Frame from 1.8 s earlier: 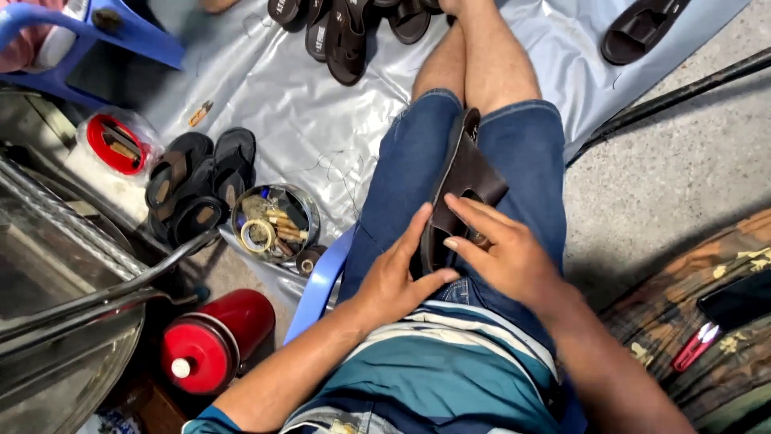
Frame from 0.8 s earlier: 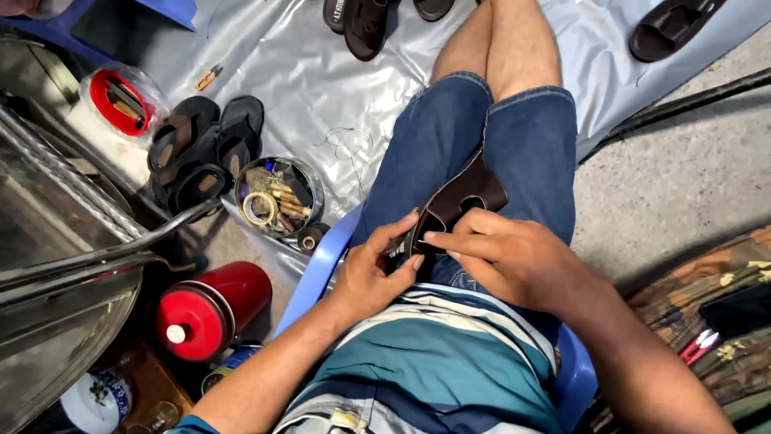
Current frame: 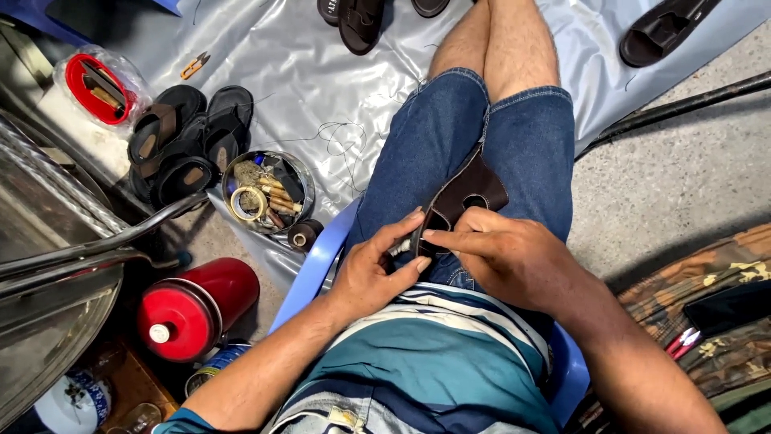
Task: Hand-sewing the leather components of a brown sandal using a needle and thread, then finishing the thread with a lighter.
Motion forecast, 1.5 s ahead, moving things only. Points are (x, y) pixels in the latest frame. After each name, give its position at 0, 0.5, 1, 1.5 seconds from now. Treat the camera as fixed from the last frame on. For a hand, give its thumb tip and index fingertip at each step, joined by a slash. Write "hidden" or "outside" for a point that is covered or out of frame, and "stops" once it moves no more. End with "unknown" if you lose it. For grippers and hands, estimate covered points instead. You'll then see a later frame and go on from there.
wooden-handled stitching awl: (441, 246) (455, 255) (448, 246) (451, 241)
small white and metal hand tool: (399, 247) (412, 254) (409, 247) (360, 280)
left hand: (424, 262)/(420, 214) (440, 265)/(438, 223) (434, 263)/(433, 216) (383, 291)/(391, 280)
right hand: (461, 244)/(422, 236) (471, 254)/(435, 240) (459, 248)/(436, 237) (467, 249)/(440, 235)

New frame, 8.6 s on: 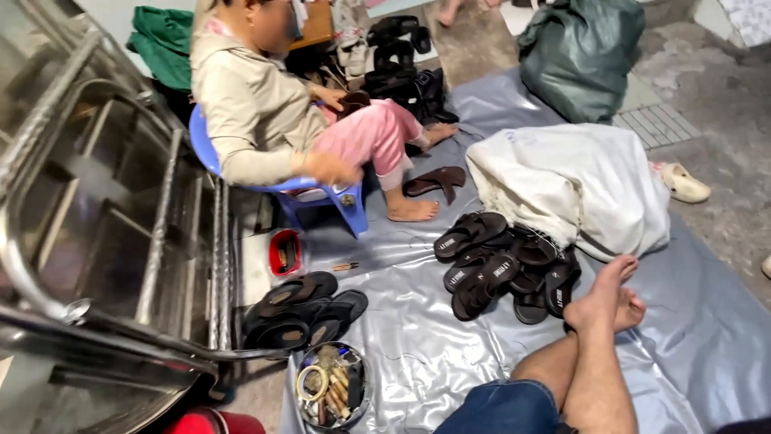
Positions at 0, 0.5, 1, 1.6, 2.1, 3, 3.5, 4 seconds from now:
small white and metal hand tool: hidden hidden (376, 389) outside outside outside outside outside
right hand: (607, 324)/(645, 281) (622, 301)/(631, 286) outside outside outside outside outside outside

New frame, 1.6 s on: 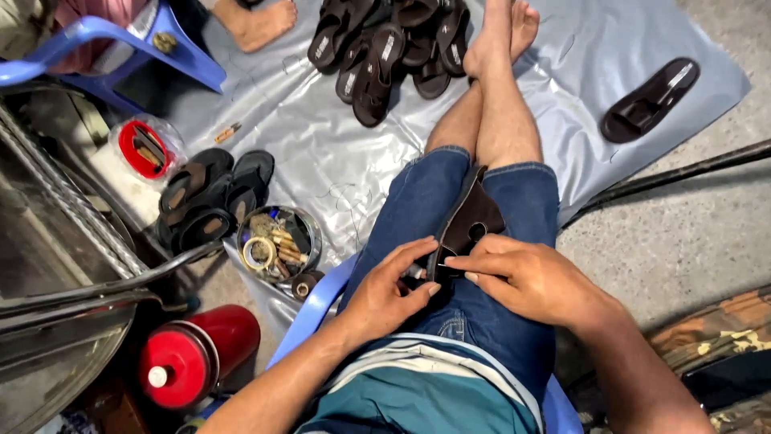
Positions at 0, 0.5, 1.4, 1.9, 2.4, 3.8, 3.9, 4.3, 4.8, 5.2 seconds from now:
wooden-handled stitching awl: (460, 270) (452, 271) (456, 274) (455, 274) (450, 271) (501, 285) (511, 291) (488, 272) (503, 262) (481, 283)
small white and metal hand tool: (416, 274) (414, 270) (415, 272) (418, 274) (361, 288) hidden hidden (409, 277) (398, 275) (395, 280)
left hand: (435, 286)/(436, 243) (432, 287)/(432, 244) (436, 283)/(437, 247) (440, 286)/(438, 249) (387, 294)/(392, 290) (443, 281)/(450, 271) (444, 283)/(450, 273) (444, 277)/(443, 267) (430, 269)/(430, 260) (429, 293)/(437, 287)
right hand: (471, 273)/(449, 264) (467, 271)/(440, 266) (472, 276)/(441, 268) (459, 275)/(437, 266) (457, 273)/(432, 266) (493, 297)/(469, 263) (485, 311)/(471, 262) (451, 271)/(446, 258) (474, 257)/(466, 231) (451, 277)/(446, 280)

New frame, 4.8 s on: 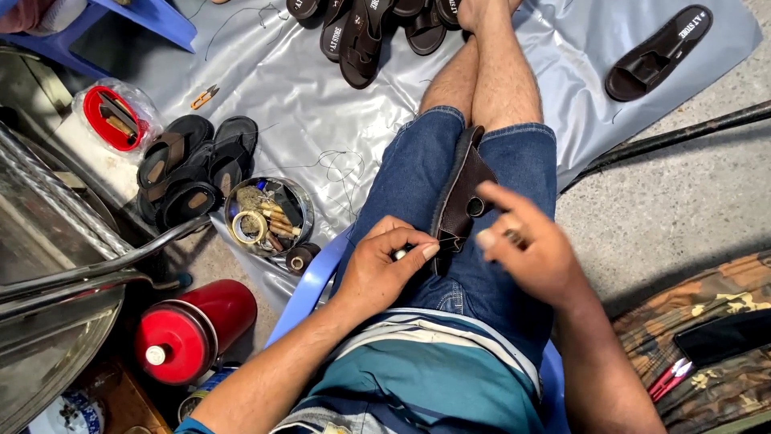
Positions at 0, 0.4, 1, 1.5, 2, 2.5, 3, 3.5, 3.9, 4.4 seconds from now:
wooden-handled stitching awl: (513, 237) (489, 260) (493, 269) (473, 245) (467, 253) (470, 252) (451, 249) stops
small white and metal hand tool: (400, 253) (398, 260) (393, 268) hidden hidden hidden (410, 255) (408, 252) (412, 251) hidden
left hand: (434, 246)/(434, 237) (434, 272)/(442, 266) (414, 266)/(420, 237) (382, 322)/(397, 327) (405, 256)/(422, 239) (429, 267)/(430, 214) (431, 266)/(430, 216) (429, 266)/(431, 220) (436, 266)/(434, 221) (376, 273)/(388, 264)
right hand: (481, 233)/(472, 205) (456, 255)/(451, 257) (467, 268)/(461, 248) (451, 241)/(446, 234) (446, 248)/(442, 240) (477, 252)/(451, 242) (466, 245)/(437, 241) (467, 255)/(434, 247) (447, 254)/(444, 254) (453, 252)/(431, 247)

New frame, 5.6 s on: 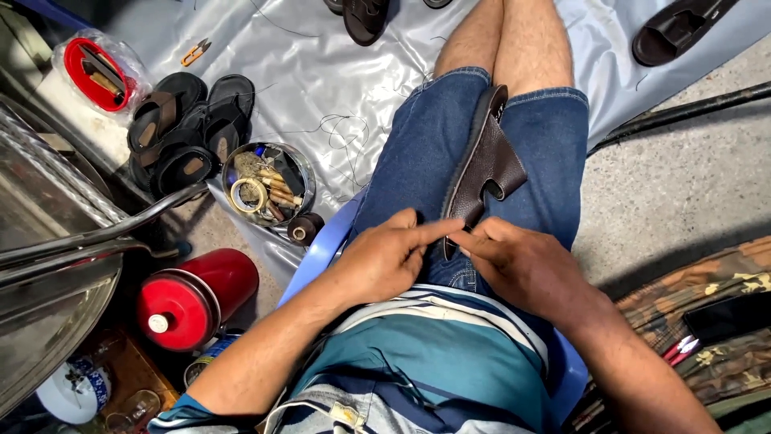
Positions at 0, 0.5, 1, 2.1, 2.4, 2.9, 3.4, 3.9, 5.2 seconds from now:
wooden-handled stitching awl: (464, 247) (511, 240) (502, 240) (489, 229) (488, 233) (488, 227) (449, 226) (450, 229) (453, 235)
small white and metal hand tool: hidden hidden (418, 234) hidden hidden hidden (397, 250) (402, 257) (405, 234)
left hand: (418, 249)/(454, 219) (466, 253)/(468, 225) (453, 255)/(457, 251) (439, 261)/(439, 223) (400, 229)/(415, 220) (452, 257)/(433, 227) (431, 246)/(421, 229) (434, 247)/(427, 231) (430, 243)/(420, 214)
right hand: (470, 253)/(443, 236) (536, 253)/(497, 223) (472, 237)/(475, 244) (460, 221)/(456, 220) (461, 232)/(454, 226) (513, 245)/(474, 209) (473, 230)/(435, 219) (479, 231)/(441, 221) (460, 238)/(442, 225)

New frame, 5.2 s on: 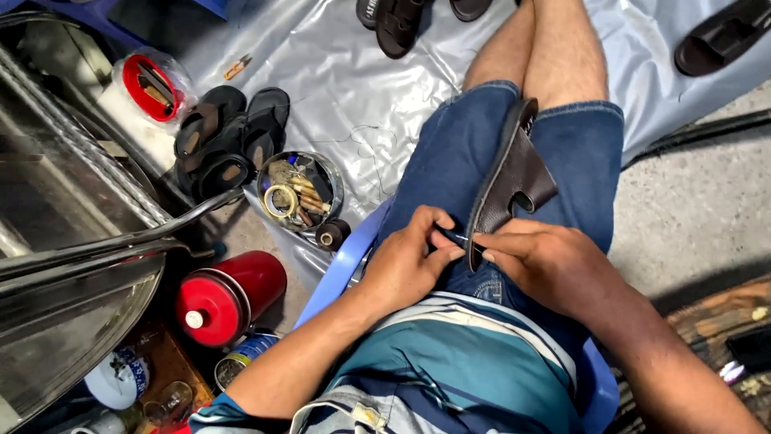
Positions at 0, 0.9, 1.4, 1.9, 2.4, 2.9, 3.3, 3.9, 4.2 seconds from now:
wooden-handled stitching awl: (479, 246) (509, 247) (563, 268) (522, 252) (527, 237) (521, 251) (533, 235) (486, 238) (486, 239)
small white and metal hand tool: (431, 244) hidden hidden (446, 240) (395, 221) (348, 204) (311, 190) (421, 251) (424, 256)
left hand: (456, 253)/(446, 225) (452, 255)/(481, 232) (489, 247)/(492, 239) (472, 263)/(482, 258) (454, 273)/(458, 278) (461, 252)/(465, 233) (388, 194)/(377, 189) (456, 251)/(446, 232) (460, 254)/(451, 238)
right hand: (486, 250)/(468, 236) (539, 269)/(501, 239) (538, 279)/(523, 221) (494, 243)/(494, 250) (498, 232)/(488, 227) (496, 240)/(486, 235) (532, 252)/(512, 223) (500, 236)/(473, 232) (503, 238)/(474, 232)

